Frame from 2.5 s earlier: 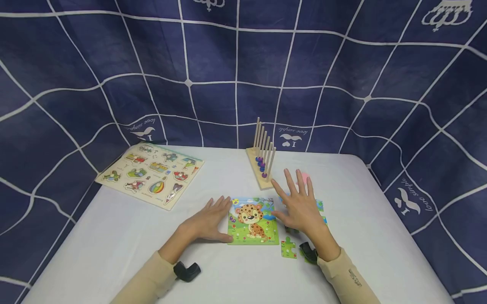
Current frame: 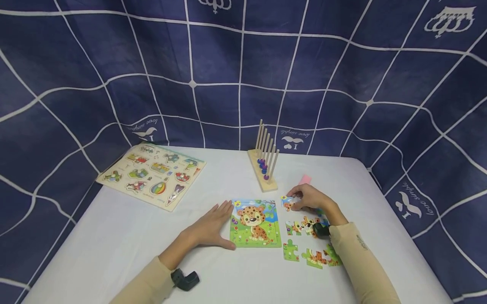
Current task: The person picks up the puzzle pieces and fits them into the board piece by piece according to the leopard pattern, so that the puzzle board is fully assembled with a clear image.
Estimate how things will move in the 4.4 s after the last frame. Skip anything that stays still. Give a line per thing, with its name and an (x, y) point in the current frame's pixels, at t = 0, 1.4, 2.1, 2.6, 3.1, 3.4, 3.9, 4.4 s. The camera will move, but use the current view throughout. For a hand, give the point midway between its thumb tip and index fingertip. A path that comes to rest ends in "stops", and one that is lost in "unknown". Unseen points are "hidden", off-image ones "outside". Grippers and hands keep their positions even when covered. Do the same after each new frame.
sky corner puzzle piece with leopard ear: (290, 203) (284, 207) (262, 208) (244, 208) (241, 208) stops
right hand: (288, 205) (284, 209) (261, 211) (246, 212) (241, 212) stops

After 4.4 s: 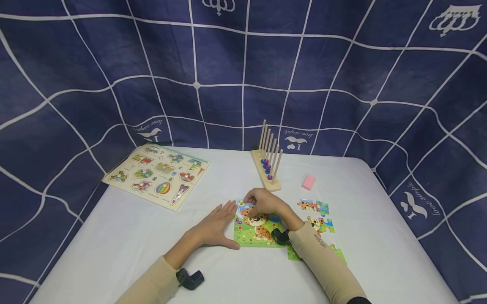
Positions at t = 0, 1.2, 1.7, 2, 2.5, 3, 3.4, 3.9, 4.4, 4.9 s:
right hand: (244, 213) (248, 210) (268, 214) (282, 211) (304, 210) (310, 210) stops

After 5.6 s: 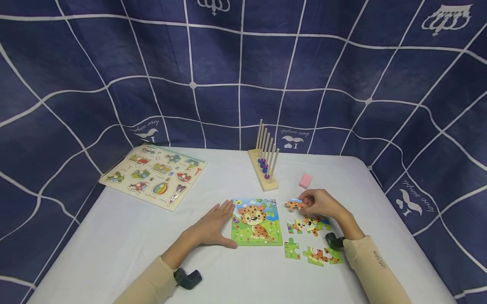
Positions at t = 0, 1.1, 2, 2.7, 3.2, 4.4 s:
leopard forehead puzzle piece: (295, 204) (258, 207) stops
right hand: (299, 209) (260, 210) (255, 211) (256, 212) (255, 212) (263, 213)

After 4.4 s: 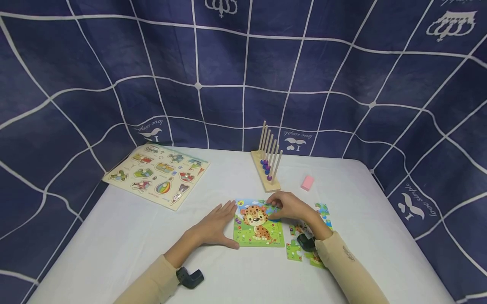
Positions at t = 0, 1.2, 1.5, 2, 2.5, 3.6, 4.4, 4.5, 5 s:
blue and green corner puzzle piece: (322, 209) (323, 208) (322, 208) (323, 209) (323, 208) (321, 211) (316, 210) (313, 210) (291, 209)
right hand: (266, 214) (320, 213) (322, 213) (325, 213) (325, 214) (324, 216) (318, 215) (316, 215) (293, 213)

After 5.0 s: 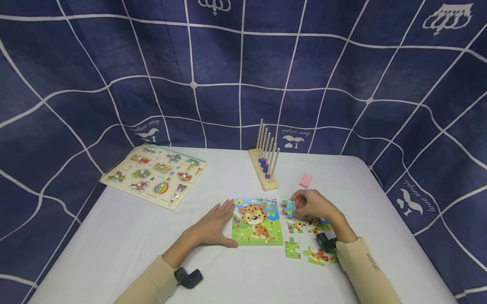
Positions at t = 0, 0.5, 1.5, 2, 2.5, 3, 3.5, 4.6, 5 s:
blue and green corner puzzle piece: (288, 207) (271, 206) stops
right hand: (291, 211) (273, 210) (269, 210) (269, 211) (269, 212) (268, 211) (267, 211) (290, 224) (297, 229)

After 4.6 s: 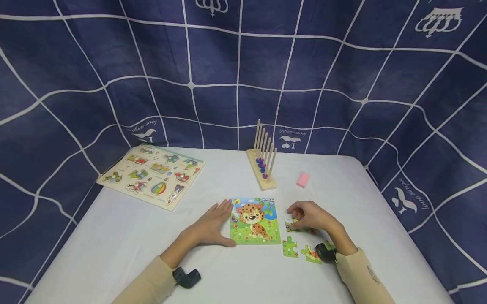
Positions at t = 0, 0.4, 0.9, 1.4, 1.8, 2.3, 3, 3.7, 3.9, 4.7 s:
leopard cheek and flowers puzzle piece: (291, 225) (292, 224) (293, 224) (293, 224) (293, 224) (291, 223) (289, 221) (264, 217) (254, 217) (243, 217)
right hand: (288, 224) (294, 228) (295, 230) (296, 231) (297, 231) (295, 230) (293, 227) (267, 222) (258, 222) (243, 224)

